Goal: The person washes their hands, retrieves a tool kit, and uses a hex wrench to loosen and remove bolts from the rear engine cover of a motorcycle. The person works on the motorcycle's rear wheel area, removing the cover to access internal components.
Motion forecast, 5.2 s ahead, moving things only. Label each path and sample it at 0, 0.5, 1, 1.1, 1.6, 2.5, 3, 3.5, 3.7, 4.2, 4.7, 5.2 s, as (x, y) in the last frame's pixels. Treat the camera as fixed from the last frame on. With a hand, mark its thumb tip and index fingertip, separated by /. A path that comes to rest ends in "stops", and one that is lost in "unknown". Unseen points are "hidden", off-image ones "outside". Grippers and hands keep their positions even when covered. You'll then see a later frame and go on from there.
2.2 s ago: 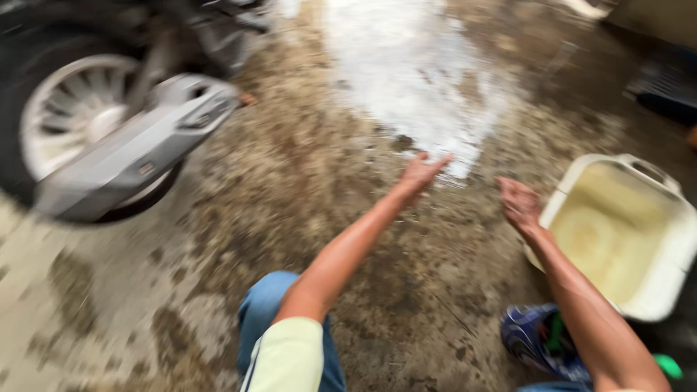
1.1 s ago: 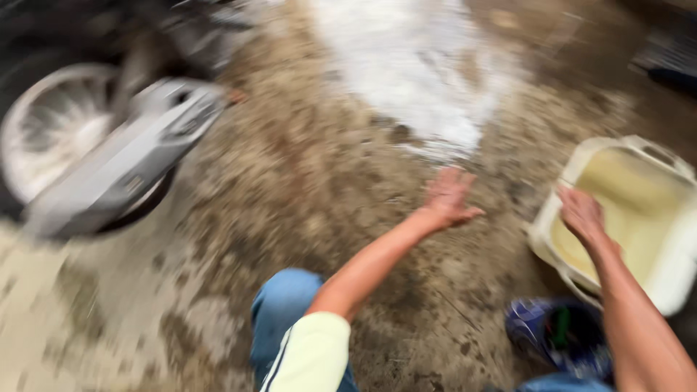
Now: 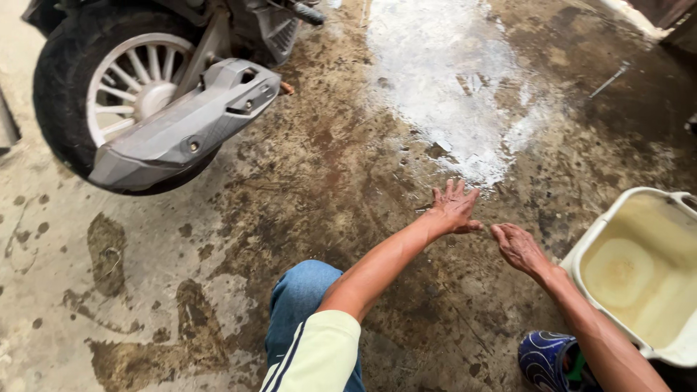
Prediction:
left hand: (488, 229)/(480, 184) (482, 235)/(479, 194) (480, 228)/(476, 189) (480, 227)/(476, 189) (475, 228)/(473, 192) (475, 223)/(473, 190) (478, 221)/(475, 187) (464, 203)/(465, 182) (464, 214)/(461, 190) (466, 224)/(466, 193) (537, 232)/(524, 206) outside/(694, 286)
right hand: (493, 225)/(494, 225) (495, 225)/(493, 224) (501, 216)/(500, 219) (499, 217)/(499, 220) (493, 218)/(494, 224) (501, 211)/(497, 214) (501, 212)/(502, 206) (489, 211)/(490, 206) (492, 208)/(492, 205) (498, 210)/(494, 207) (585, 204)/(573, 204) outside

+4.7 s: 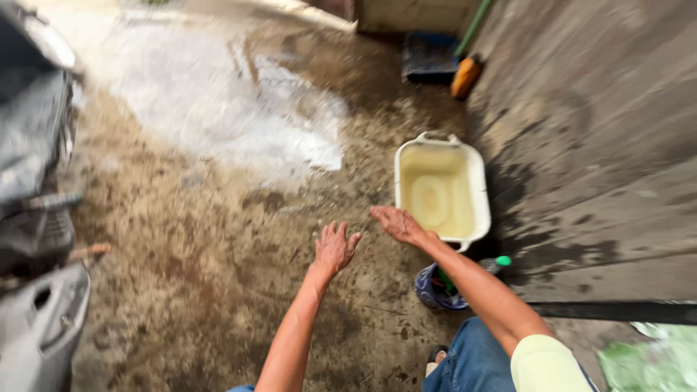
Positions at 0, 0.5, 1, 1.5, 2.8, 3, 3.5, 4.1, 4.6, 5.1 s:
left hand: (361, 232)/(345, 218) (447, 253)/(425, 232) outside outside outside outside outside outside outside outside
right hand: (364, 208)/(364, 204) (486, 239)/(472, 251) outside outside outside outside outside outside outside outside

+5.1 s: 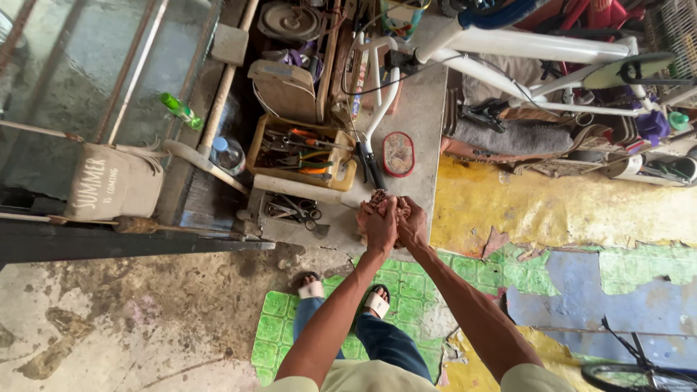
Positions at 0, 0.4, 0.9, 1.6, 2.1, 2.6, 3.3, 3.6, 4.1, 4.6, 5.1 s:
red crumpled rag: (383, 216) (384, 217) (356, 198) stops
long reddish-brown tool case: hidden hidden hidden hidden hidden hidden hidden (364, 63) (364, 63) (357, 46) (352, 40)
white bicycle frame with handlebar: (474, 44) (474, 44) (474, 44) (474, 44) (474, 44) (474, 44) (474, 44) (474, 44) (459, 51) (465, 57) (466, 58)
left hand: (394, 196)/(382, 201) (390, 191)/(369, 180) (377, 176)/(360, 170) (374, 149)/(353, 145) (371, 152)/(353, 148) (371, 152)/(354, 147) (373, 151)/(352, 143) (379, 116)/(359, 110) (404, 55)/(384, 49) (400, 58)/(387, 73) (400, 59)/(385, 70)
right hand: (394, 202)/(396, 203) (385, 192)/(391, 195) (374, 179)/(381, 176) (388, 120)/(389, 93) (382, 113)/(376, 83) (399, 120)/(393, 94) (414, 123)/(407, 97) (378, 95)/(378, 90) (365, 96)/(364, 94) (361, 95)/(360, 92) (363, 90)/(362, 85)

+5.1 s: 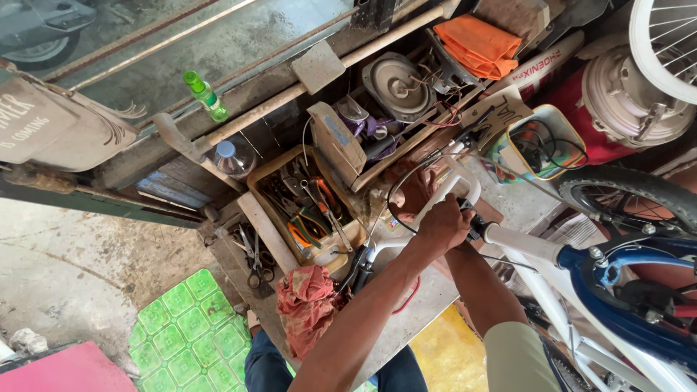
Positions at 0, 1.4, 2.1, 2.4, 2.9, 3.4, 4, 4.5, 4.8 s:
long reddish-brown tool case: (425, 180) (433, 181) (439, 187) (439, 197) (444, 205) (437, 247) (426, 289) (357, 350) (274, 333)
white bicycle frame with handlebar: (540, 259) (543, 260) (543, 255) (543, 252) (540, 250) (539, 255) (528, 250) stops
left hand: (472, 212)/(451, 205) (476, 209)/(457, 196) (477, 208)/(457, 195) (476, 208)/(457, 193) (473, 207)/(456, 199) (454, 192)/(448, 178) (429, 281)/(408, 271) (403, 346)/(401, 332) (358, 309)/(356, 294)
right hand: (419, 198)/(424, 192) (414, 209)/(425, 199) (409, 214)/(424, 203) (412, 218)/(429, 207) (409, 249)/(430, 234) (407, 260)/(435, 237) (410, 307)/(451, 280) (361, 367)/(428, 350) (376, 338)/(413, 317)

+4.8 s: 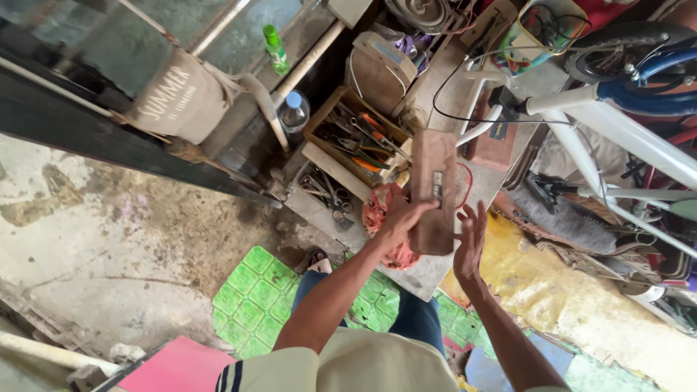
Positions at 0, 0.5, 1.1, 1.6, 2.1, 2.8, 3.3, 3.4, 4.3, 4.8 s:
red crumpled rag: (386, 223) (404, 230) (408, 223) (404, 226) (400, 227) (400, 223) stops
long reddish-brown tool case: (433, 193) (365, 188) (327, 206) (337, 220) (330, 225) (303, 241) (313, 240) (306, 245) (224, 257) (175, 249)
left hand: (435, 207)/(425, 200) (364, 203)/(358, 190) (329, 222)/(319, 210) (341, 235)/(327, 223) (331, 242)/(318, 228) (303, 261)/(291, 239) (311, 258)/(303, 239) (306, 263)/(296, 242) (219, 272)/(218, 258) (164, 269)/(169, 251)
right hand: (456, 225)/(478, 203) (385, 221)/(386, 213) (446, 207)/(443, 211) (422, 222)/(426, 204) (396, 231)/(396, 207) (398, 232)/(401, 208) (388, 217)/(396, 200) (384, 216)/(394, 200) (331, 228)/(348, 223) (184, 226)/(197, 230)

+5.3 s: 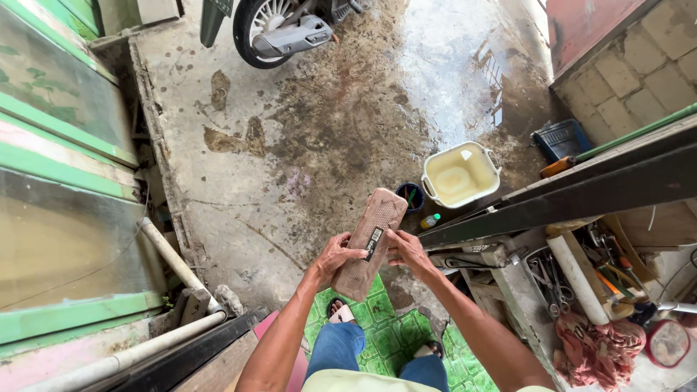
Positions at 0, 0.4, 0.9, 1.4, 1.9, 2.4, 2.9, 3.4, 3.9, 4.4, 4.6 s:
long reddish-brown tool case: (369, 244) (361, 236) (350, 230) (333, 217) (321, 179) (310, 137) (303, 127) (267, 108) (249, 94) (238, 82) (241, 90)
left hand: (366, 255)/(364, 239) (357, 245)/(354, 231) (347, 240)/(344, 227) (329, 227)/(330, 217) (319, 186)/(316, 179) (306, 140)/(303, 137) (297, 129)/(291, 128) (258, 108)/(258, 109) (241, 93)/(243, 98) (235, 83)/(237, 90) (243, 95)/(235, 101)
right hand: (390, 231)/(385, 236) (389, 224)/(383, 230) (395, 230)/(390, 238) (372, 215)/(369, 224) (348, 167)/(347, 178) (328, 111)/(328, 126) (319, 96)/(322, 109) (287, 78)/(291, 92) (263, 75)/(264, 87) (240, 59)/(246, 74) (240, 65)/(247, 80)

